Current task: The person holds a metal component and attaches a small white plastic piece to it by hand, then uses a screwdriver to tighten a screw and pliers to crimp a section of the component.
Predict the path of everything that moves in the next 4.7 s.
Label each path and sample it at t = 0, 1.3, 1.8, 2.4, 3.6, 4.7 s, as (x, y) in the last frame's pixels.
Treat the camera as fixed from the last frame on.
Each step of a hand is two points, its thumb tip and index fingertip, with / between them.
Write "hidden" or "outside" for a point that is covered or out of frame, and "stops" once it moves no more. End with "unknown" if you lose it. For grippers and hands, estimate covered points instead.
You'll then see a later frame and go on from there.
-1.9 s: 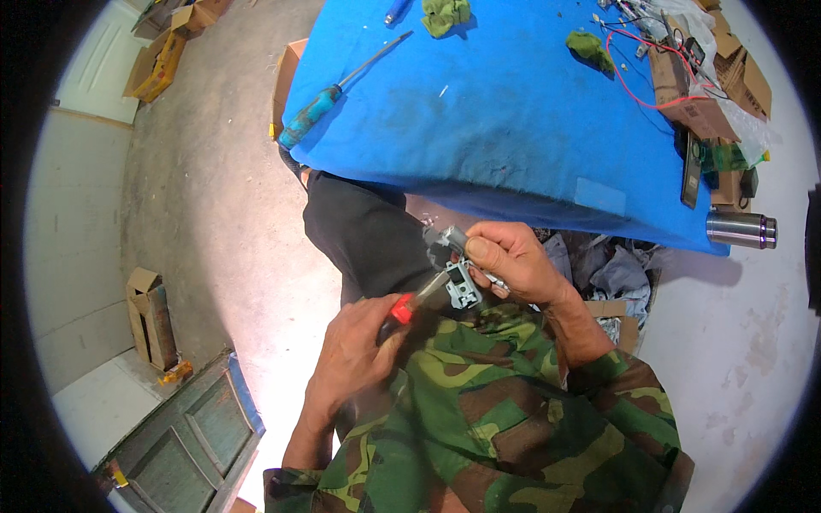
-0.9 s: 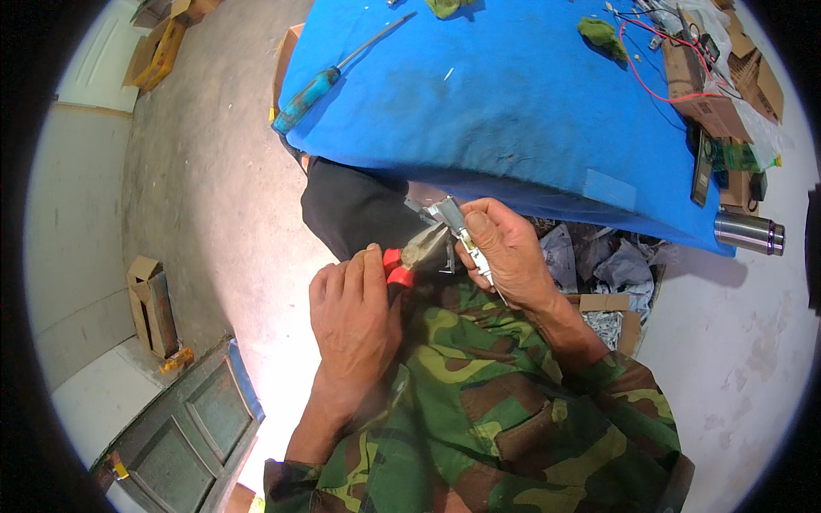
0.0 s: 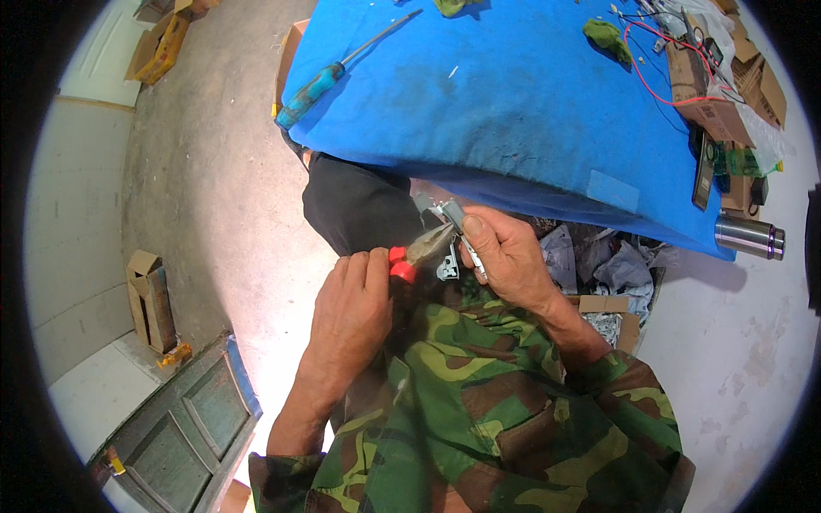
red-handled pliers: (403, 263) (413, 270) (414, 276) (413, 268) (409, 263) (401, 293)
metal hinge component with white plastic piece: (458, 236) (467, 242) (469, 248) (456, 233) (467, 244) (467, 271)
left hand: (379, 294)/(383, 252) (398, 296)/(402, 260) (403, 298)/(407, 264) (385, 296)/(391, 254) (382, 289)/(389, 253) (379, 314)/(393, 278)
right hand: (468, 219)/(463, 247) (473, 212)/(467, 252) (473, 219)/(463, 255) (461, 224)/(474, 236) (462, 219)/(478, 242) (456, 248)/(472, 279)

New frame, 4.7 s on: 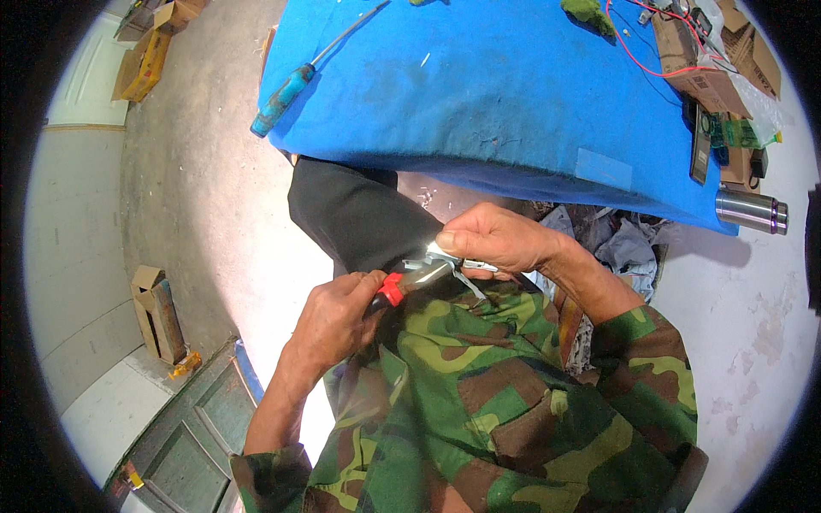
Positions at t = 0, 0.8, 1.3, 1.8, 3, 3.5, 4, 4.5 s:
metal hinge component with white plastic piece: (453, 263) (443, 260) (435, 238) stops
left hand: (372, 312)/(381, 275) (375, 311)/(378, 276) (396, 309)/(388, 274) (402, 308)/(391, 270) (419, 319)/(419, 293) (416, 317)/(414, 283) (416, 310)/(415, 292) (408, 303)/(406, 277)
right hand: (439, 240)/(460, 270) (435, 243)/(461, 268) (441, 233)/(443, 243) (441, 238)/(444, 230) (445, 243)/(447, 231) stops

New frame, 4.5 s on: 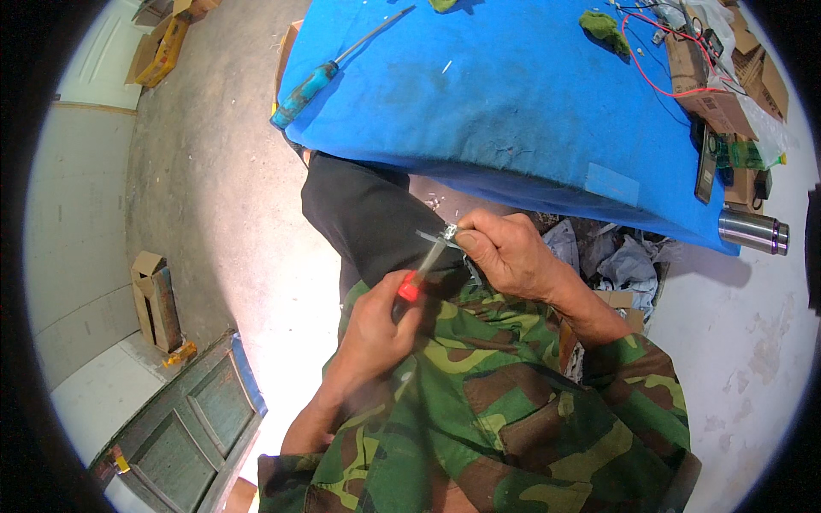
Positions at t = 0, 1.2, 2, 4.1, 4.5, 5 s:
red-handled pliers: (410, 287) (408, 275) (386, 268) (396, 284) (392, 299) (388, 301)
metal hinge component with white plastic piece: (450, 239) (453, 241) (454, 257) (458, 246) (451, 265) (445, 257)
left hand: (415, 305)/(415, 279) (411, 290)/(408, 264) (364, 279)/(372, 252) (383, 302)/(387, 270) (376, 311)/(383, 281) (390, 320)/(392, 288)
right hand: (461, 240)/(461, 239) (457, 222)/(466, 248) (447, 221)/(451, 270) (456, 214)/(443, 236) (445, 235)/(444, 268) (445, 227)/(434, 255)

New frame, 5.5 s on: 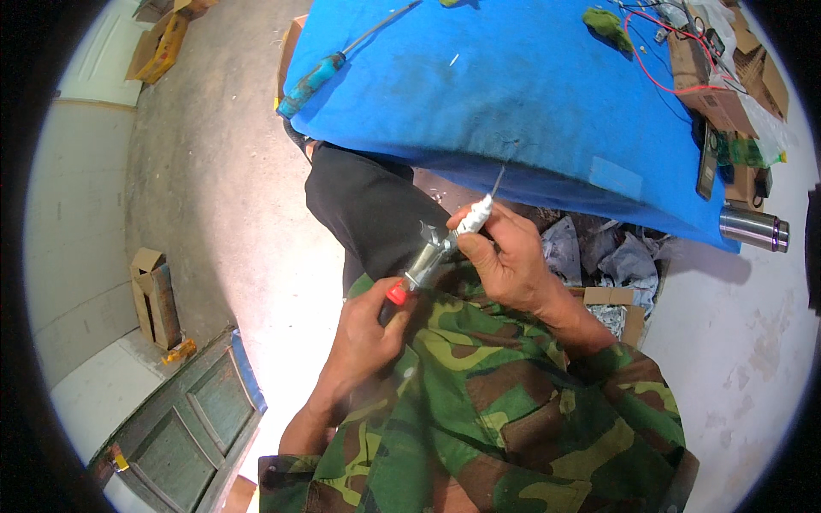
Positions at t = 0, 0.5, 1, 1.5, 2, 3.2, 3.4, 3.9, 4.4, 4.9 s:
red-handled pliers: (399, 294) (413, 283) (394, 266) (391, 257) (408, 250) (423, 242) (428, 245) (431, 255) (425, 263) (419, 270)
metal hinge component with white plastic piece: (454, 236) (467, 235) (485, 210) (487, 215) (481, 205) (488, 217) (490, 228) (494, 244) (495, 253) (490, 256)
left hand: (403, 310)/(405, 289) (415, 298)/(413, 271) (398, 289)/(391, 247) (379, 285)/(372, 223) (379, 267)/(382, 214) (395, 249)/(395, 232) (397, 252)/(400, 227) (405, 258)/(405, 236) (401, 278)/(408, 250) (394, 291)/(404, 255)
right hand: (459, 235)/(457, 223) (475, 237)/(476, 214) (492, 221)/(490, 193) (488, 213)/(489, 199) (475, 228)/(485, 202) (520, 191)/(498, 207) (503, 203)/(487, 239) (491, 244)/(492, 271) (489, 259)/(488, 278) (486, 263)/(481, 276)

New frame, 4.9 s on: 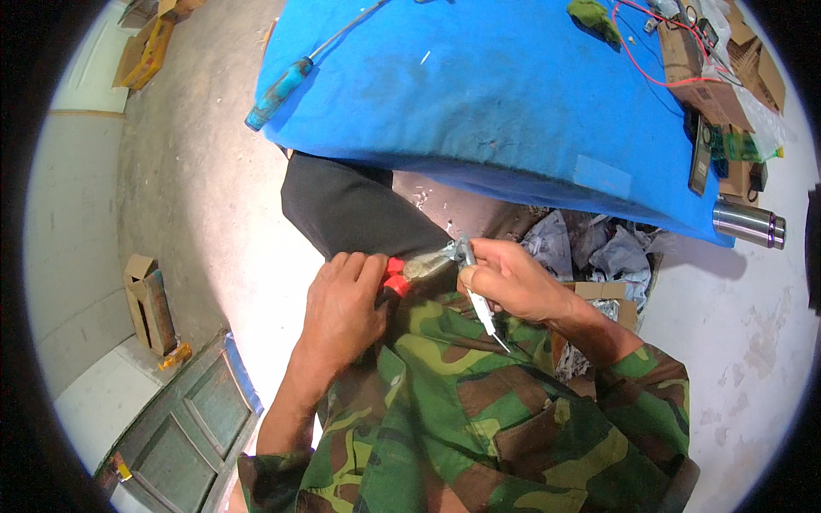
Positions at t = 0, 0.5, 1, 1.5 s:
red-handled pliers: (396, 276) (394, 260) stops
metal hinge component with white plastic piece: (467, 262) (455, 239) stops
left hand: (373, 297)/(380, 261) (368, 270)/(372, 248) (380, 289)/(379, 251) (385, 288)/(383, 254)
right hand: (463, 269)/(458, 283) (463, 245)/(455, 266) (465, 237)/(455, 265) (466, 235)/(455, 266)

